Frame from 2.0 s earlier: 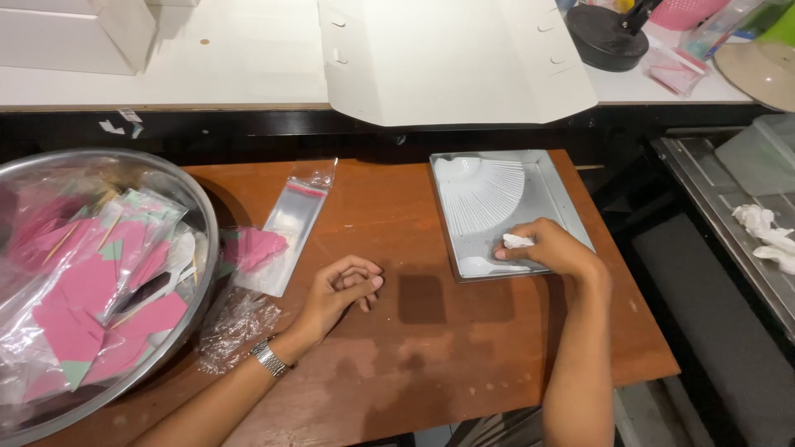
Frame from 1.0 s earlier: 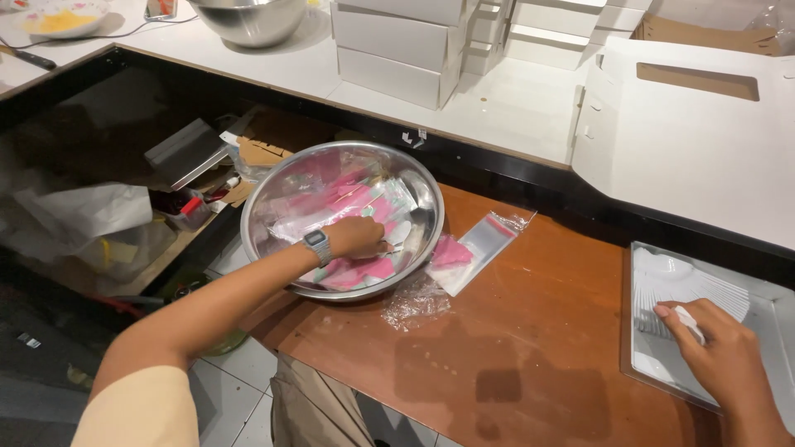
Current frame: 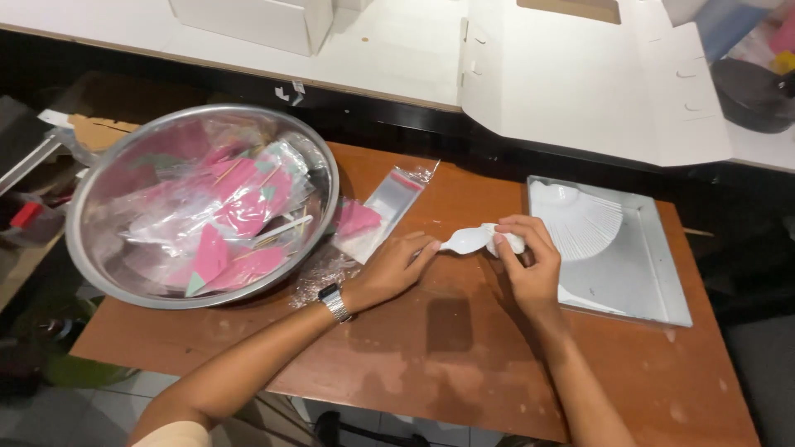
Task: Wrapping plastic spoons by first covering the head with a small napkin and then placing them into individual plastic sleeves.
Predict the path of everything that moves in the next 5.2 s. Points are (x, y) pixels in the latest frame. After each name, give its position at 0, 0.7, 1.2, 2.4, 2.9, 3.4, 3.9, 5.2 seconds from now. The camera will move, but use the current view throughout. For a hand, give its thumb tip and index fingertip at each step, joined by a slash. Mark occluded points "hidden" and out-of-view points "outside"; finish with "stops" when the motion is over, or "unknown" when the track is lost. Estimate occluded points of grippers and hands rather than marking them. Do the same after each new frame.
crumpled white napkin: (507, 243) (475, 239) (481, 241) (446, 254) (462, 238) (530, 229) (465, 246) (450, 257)
white plastic spoon: (460, 242) (454, 250) (457, 251) (451, 249) (454, 264) (452, 253) (448, 244) (441, 249)
left hand: (437, 244)/(437, 257) (438, 271)/(446, 272) (441, 270)/(443, 277) (441, 278)/(449, 260) (444, 278)/(455, 266) (438, 269)/(448, 262) (434, 252)/(444, 259) (442, 261)/(441, 246)
right hand: (497, 237)/(496, 231) (473, 246)/(468, 240) (479, 241)/(478, 243) (443, 264)/(439, 254) (471, 244)/(462, 240) (543, 225)/(536, 219) (473, 248)/(463, 244) (451, 259)/(444, 248)

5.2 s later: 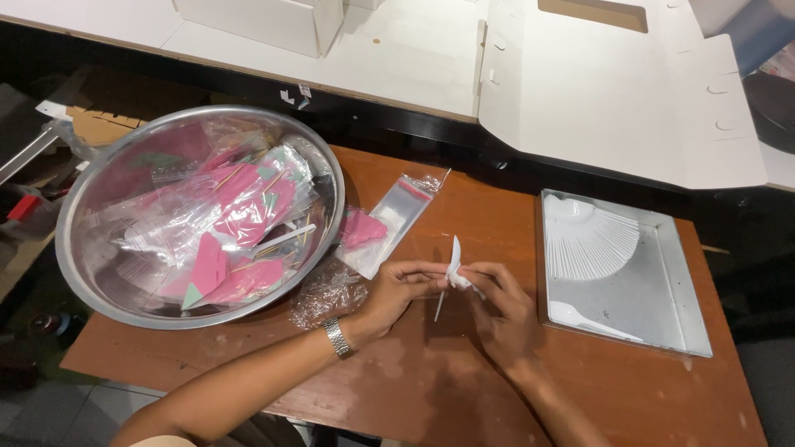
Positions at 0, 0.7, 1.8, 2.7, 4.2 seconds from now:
crumpled white napkin: (461, 282) (442, 293) (515, 304) (636, 316) (616, 307)
white plastic spoon: (451, 271) (451, 264) (454, 285) (583, 313) (578, 314)
left hand: (451, 283)/(451, 265) (447, 275)/(445, 261) (471, 306)/(465, 294) (452, 294)/(461, 288) (451, 295)/(459, 291)
right hand: (462, 284)/(455, 272) (442, 292)/(435, 290) (471, 298)/(466, 295) (601, 322)/(591, 318) (580, 304)/(574, 314)

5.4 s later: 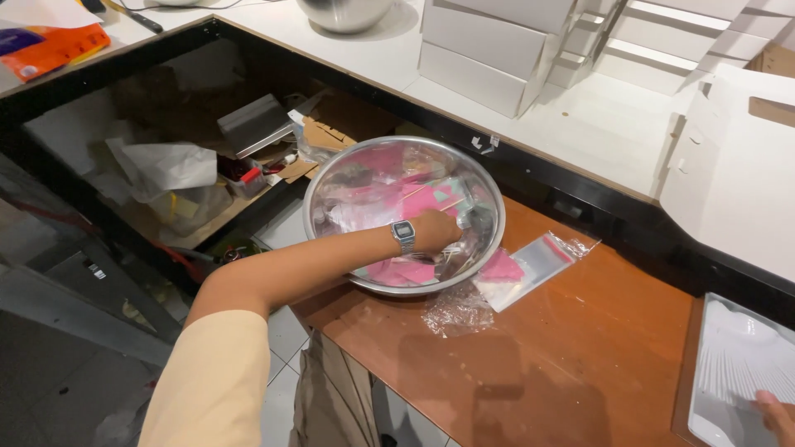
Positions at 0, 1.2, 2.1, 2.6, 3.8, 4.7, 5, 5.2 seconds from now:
crumpled white napkin: hidden hidden (625, 324) (598, 333) (645, 329) (608, 341) (681, 328) (627, 330)
white plastic spoon: hidden (580, 295) (599, 328) (603, 329) (598, 328) (599, 321) (598, 324) (591, 317)
left hand: (436, 248)/(444, 241) (564, 320)/(565, 329) (586, 339)/(577, 352) (581, 343)/(578, 352) (577, 337)/(597, 332) (575, 332)/(586, 333) (583, 323)/(595, 331) (587, 326)/(596, 327)
right hand: (760, 392)/(753, 407) (618, 344)/(616, 342) (626, 332)/(624, 325) (605, 343)/(602, 334) (637, 330)/(626, 317) (599, 341)/(589, 332) (685, 335)/(676, 324) (633, 336)/(624, 330)

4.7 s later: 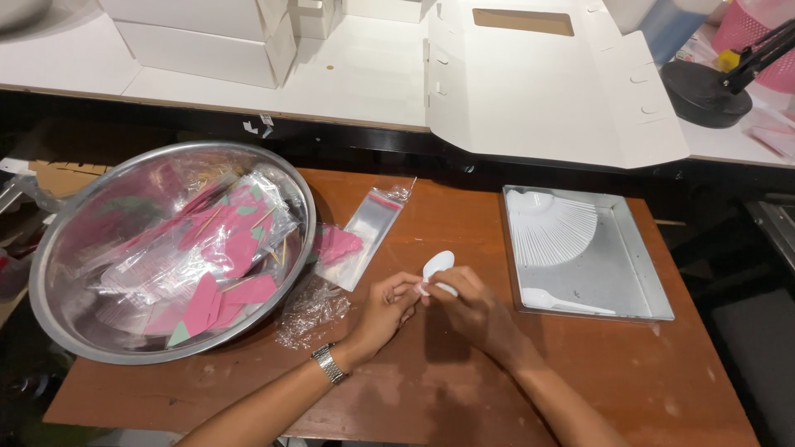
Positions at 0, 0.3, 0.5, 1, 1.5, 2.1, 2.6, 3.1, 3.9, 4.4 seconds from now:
crumpled white napkin: (442, 288) (488, 248) (447, 277) (439, 286) (463, 275) (452, 285) (444, 285) (435, 289) (436, 292) (424, 299)
white plastic spoon: (434, 269) (434, 271) (426, 269) (426, 274) (425, 269) (426, 270) (426, 272) (422, 273) (422, 278) (411, 266)
left hand: (421, 288)/(430, 283) (421, 279)/(434, 279) (424, 281)/(434, 275) (430, 285)/(434, 276) (428, 282)/(430, 274) (431, 284)/(431, 273) (426, 289)/(426, 277) (423, 289)/(422, 279) (427, 293)/(427, 282) (416, 274)/(415, 267)
right hand: (437, 291)/(425, 289) (493, 252)/(483, 247) (454, 280)/(445, 279) (450, 280)/(445, 278) (449, 275)/(448, 272) (440, 284)/(443, 262) (443, 289)/(435, 278) (428, 303)/(428, 274) (431, 295)/(422, 287) (428, 308)/(419, 299)

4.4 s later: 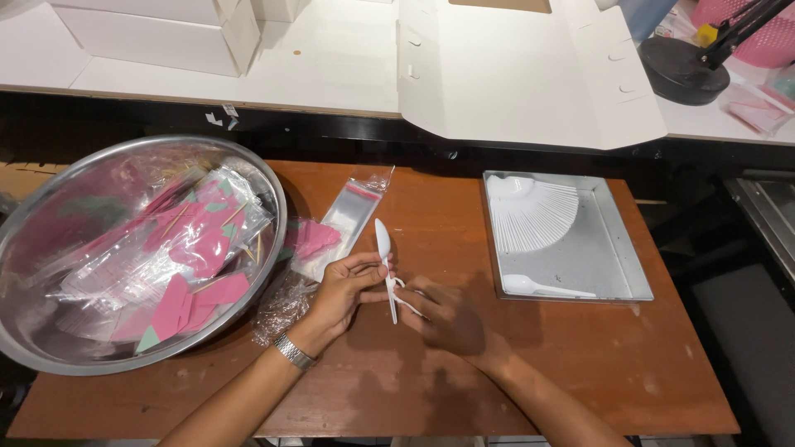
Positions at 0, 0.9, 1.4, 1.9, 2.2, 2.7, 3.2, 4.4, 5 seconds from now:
crumpled white napkin: (400, 292) (422, 275) (435, 297) (441, 299) (477, 282) (590, 274) (573, 278) (553, 272) (559, 273)
white plastic spoon: (386, 258) (391, 253) (387, 265) (393, 283) (425, 271) (539, 273) (526, 285) stops
left hand: (391, 267)/(390, 259) (394, 266)/(397, 258) (407, 281)/(401, 274) (409, 293)/(406, 287) (401, 281)/(410, 275) (394, 276)/(408, 279) stops
right hand: (405, 301)/(395, 292) (426, 274)/(413, 272) (396, 295)/(399, 281) (411, 294)/(398, 280) (440, 277)/(433, 267) (555, 283)/(549, 280) (546, 293)/(538, 288) (522, 277)/(524, 286) (529, 274)/(530, 288)

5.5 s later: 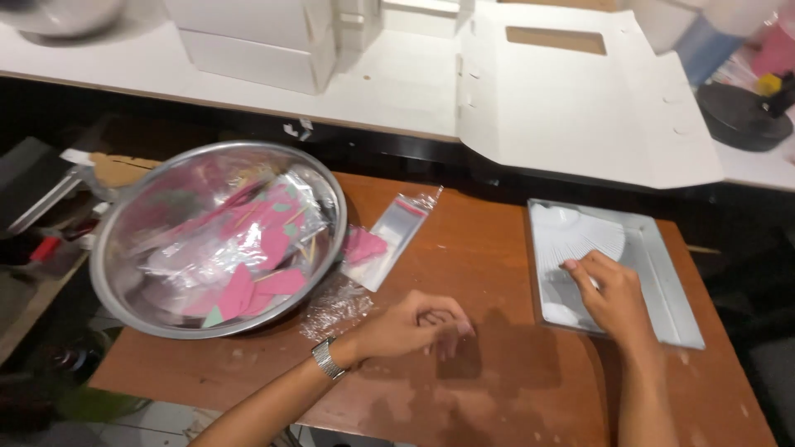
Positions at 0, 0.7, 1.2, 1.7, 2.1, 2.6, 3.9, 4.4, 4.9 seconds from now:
crumpled white napkin: (593, 282) (579, 287) (571, 290) (567, 291) (561, 290) stops
pile of clear plastic bags with pink paper toppers: (238, 233) (267, 236) (270, 229) (269, 230) (267, 233) (250, 226) (229, 254) (219, 259) (222, 268)
left hand: (464, 327)/(468, 334) (250, 309)/(230, 292) (232, 236)/(224, 230) (268, 220)/(249, 199) (297, 245)/(279, 203) (264, 217)/(276, 170) (284, 218)/(271, 216) (237, 211)/(238, 210) (260, 244)/(253, 231)
right hand: (566, 262)/(568, 286) (543, 276)/(558, 297) (549, 284)/(537, 266) (540, 279)/(555, 292) (538, 282)/(548, 292) (540, 284)/(554, 296) (531, 279)/(538, 296) (535, 280)/(545, 295) (536, 278)/(548, 297)

